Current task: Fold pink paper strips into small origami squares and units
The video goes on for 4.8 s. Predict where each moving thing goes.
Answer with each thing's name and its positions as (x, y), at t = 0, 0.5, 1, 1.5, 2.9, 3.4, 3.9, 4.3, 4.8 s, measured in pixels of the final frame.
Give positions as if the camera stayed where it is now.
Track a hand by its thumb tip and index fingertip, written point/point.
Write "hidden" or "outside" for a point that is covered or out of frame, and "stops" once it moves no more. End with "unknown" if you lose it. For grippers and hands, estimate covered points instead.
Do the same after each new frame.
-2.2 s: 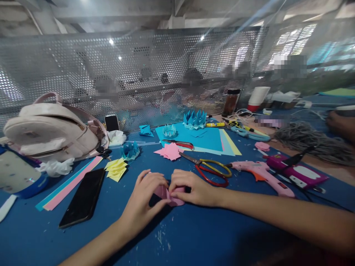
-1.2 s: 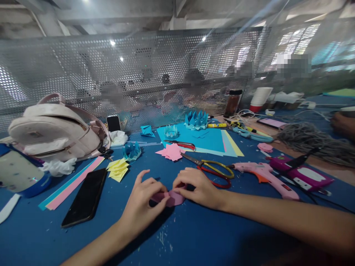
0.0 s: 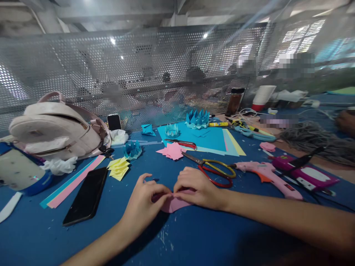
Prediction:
pink paper strip: (173, 202) (173, 200) (171, 193) (169, 192) (169, 189) (169, 189) (169, 190) (173, 198) (174, 203)
left hand: (170, 193)/(173, 199) (168, 193)/(170, 199) (161, 184)/(167, 184) (158, 187)/(156, 192) unknown
right hand: (174, 197)/(176, 195) (174, 193)/(176, 193) (174, 184)/(177, 187) (175, 182)/(177, 185) (175, 181)/(178, 185) (175, 181)/(177, 185) (174, 183)/(177, 187) (174, 188)/(173, 189) (173, 190)/(173, 193)

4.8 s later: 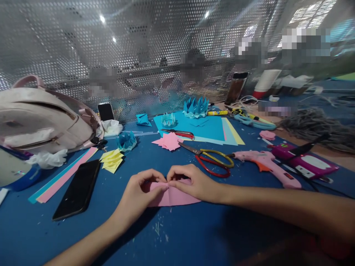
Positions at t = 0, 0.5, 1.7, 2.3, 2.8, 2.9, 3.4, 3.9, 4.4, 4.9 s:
pink paper strip: (170, 195) (171, 195) (170, 196) (166, 190) (164, 190) (164, 188) (163, 194) (148, 189) (162, 191) (164, 179)
pink paper rectangle: hidden hidden hidden hidden hidden hidden hidden (174, 168) (174, 181) (174, 181)
left hand: (168, 183)/(166, 184) (169, 183)/(166, 186) (169, 185)/(164, 189) (163, 187)/(153, 191) (160, 182)/(150, 192) (158, 177)/(146, 191) (157, 181)/(145, 193) (151, 170)/(149, 180) (165, 182)/(164, 190) (168, 181)/(161, 167)
right hand: (168, 182)/(169, 185) (169, 183)/(170, 186) (168, 185)/(170, 187) (169, 184)/(171, 183) (168, 180)/(174, 182) (168, 178)/(173, 181) (168, 183)/(175, 184) (174, 164)/(168, 158) (171, 189)/(171, 189) (168, 178)/(169, 169)

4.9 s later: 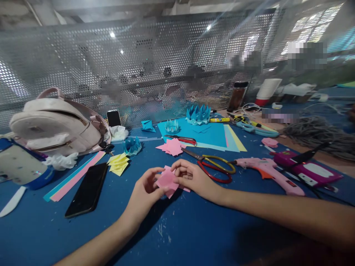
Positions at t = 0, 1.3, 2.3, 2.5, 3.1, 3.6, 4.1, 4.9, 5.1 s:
pink paper strip: (167, 182) (171, 183) (168, 182) (169, 182) (166, 179) (163, 175) (165, 177) (165, 179) (168, 183)
left hand: (171, 183)/(165, 170) (166, 180)/(165, 181) (165, 179)/(163, 180) (166, 180)/(163, 180) (163, 176)/(160, 176) (160, 174)/(157, 174) (161, 175)/(159, 175) (162, 177)/(159, 177) (165, 180)/(163, 181)
right hand: (171, 181)/(172, 172) (170, 182)/(176, 181) (170, 176)/(175, 178) (169, 177)/(180, 181) (170, 179)/(176, 181) stops

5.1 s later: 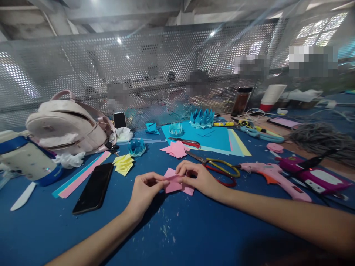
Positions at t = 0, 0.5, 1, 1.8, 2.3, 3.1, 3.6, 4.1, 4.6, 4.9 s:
pink paper strip: (173, 184) (174, 187) (176, 188) (169, 181) (168, 177) (172, 182) (173, 185) (173, 183) (174, 182) (173, 179)
pink paper rectangle: (180, 183) (180, 183) (180, 183) (181, 193) (169, 165) stops
left hand: (170, 181)/(167, 182) (171, 184)/(169, 185) (174, 185)/(171, 186) (169, 178)/(165, 188) (168, 177)/(168, 179) (168, 180)/(164, 169) (170, 181)/(168, 187) stops
right hand: (176, 179)/(181, 181) (178, 178)/(184, 182) (179, 175)/(185, 181) (186, 178)/(181, 189) (175, 181)/(172, 174) (176, 182)/(172, 177) (175, 184)/(176, 182) (175, 182)/(177, 181) (175, 179)/(180, 180) (175, 178)/(179, 178)

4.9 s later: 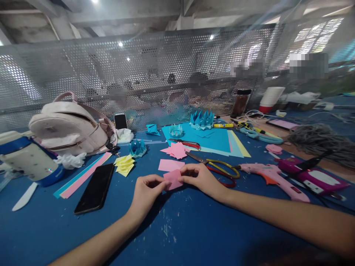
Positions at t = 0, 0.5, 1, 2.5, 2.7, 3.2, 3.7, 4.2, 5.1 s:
pink paper strip: (174, 180) (175, 182) (177, 186) (170, 177) (171, 177) (175, 182) (176, 183) (177, 184) (174, 190)

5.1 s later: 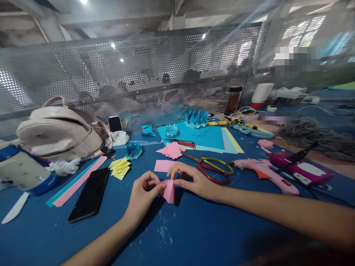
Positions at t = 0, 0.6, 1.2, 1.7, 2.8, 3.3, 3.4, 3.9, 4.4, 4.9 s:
pink paper strip: (169, 191) (172, 195) (172, 194) (172, 194) (170, 192) (167, 181) (167, 181) (167, 173) (154, 172) (163, 172)
small pink paper square: hidden hidden hidden hidden hidden hidden hidden hidden (179, 165) (172, 171)
left hand: (166, 183)/(159, 186) (169, 185)/(168, 186) (169, 187)/(169, 190) (169, 188)/(170, 190) (167, 184)/(165, 187) (167, 180)/(159, 188) (166, 180)/(157, 189) (166, 180)/(160, 172) (159, 174)/(157, 175) (156, 171)/(155, 162)
right hand: (173, 182)/(173, 182) (172, 185)/(172, 187) (172, 188)/(172, 188) (172, 188)/(172, 189) (170, 184)/(173, 186) (171, 182)/(178, 181) (171, 181)/(178, 182) (173, 173)/(175, 173) (176, 164)/(181, 169) (173, 175)/(166, 170)

